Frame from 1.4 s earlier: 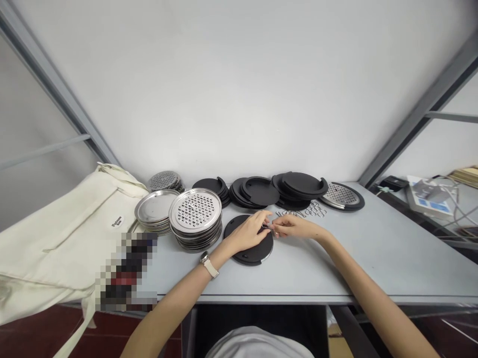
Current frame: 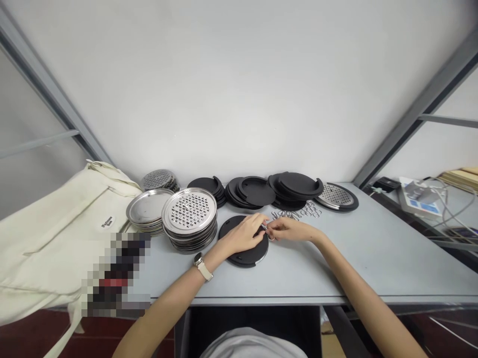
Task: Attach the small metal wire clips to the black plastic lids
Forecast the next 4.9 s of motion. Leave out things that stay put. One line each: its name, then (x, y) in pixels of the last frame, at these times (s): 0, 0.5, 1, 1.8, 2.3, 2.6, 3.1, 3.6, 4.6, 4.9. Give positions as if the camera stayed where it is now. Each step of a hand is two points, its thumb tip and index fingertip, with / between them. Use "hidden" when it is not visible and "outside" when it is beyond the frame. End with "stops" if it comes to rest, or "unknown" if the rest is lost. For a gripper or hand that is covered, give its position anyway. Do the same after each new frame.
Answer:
left hand: (264, 232)/(271, 223) (263, 233)/(270, 226) (262, 232)/(270, 227) (262, 231)/(269, 227) (264, 232)/(272, 228) (267, 237)/(274, 231) (268, 237)/(276, 234) (267, 235)/(274, 230) (268, 235)/(268, 234) (267, 235)/(269, 235)

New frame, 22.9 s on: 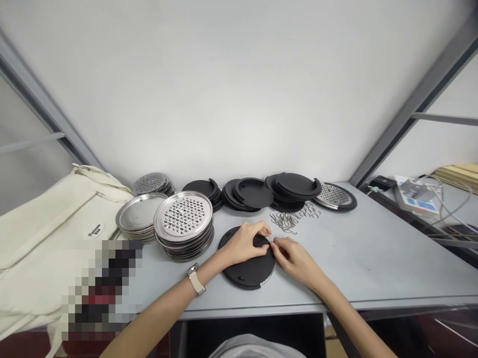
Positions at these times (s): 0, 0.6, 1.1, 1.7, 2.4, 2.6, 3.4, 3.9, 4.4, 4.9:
right hand: (272, 244)/(281, 257) (274, 241)/(277, 253) (272, 242)/(278, 257) (274, 244)/(279, 258) (274, 247)/(279, 255) (273, 246)/(280, 256) (276, 242)/(283, 254) (273, 242)/(271, 251) (275, 244)/(280, 255) (274, 244)/(276, 256)

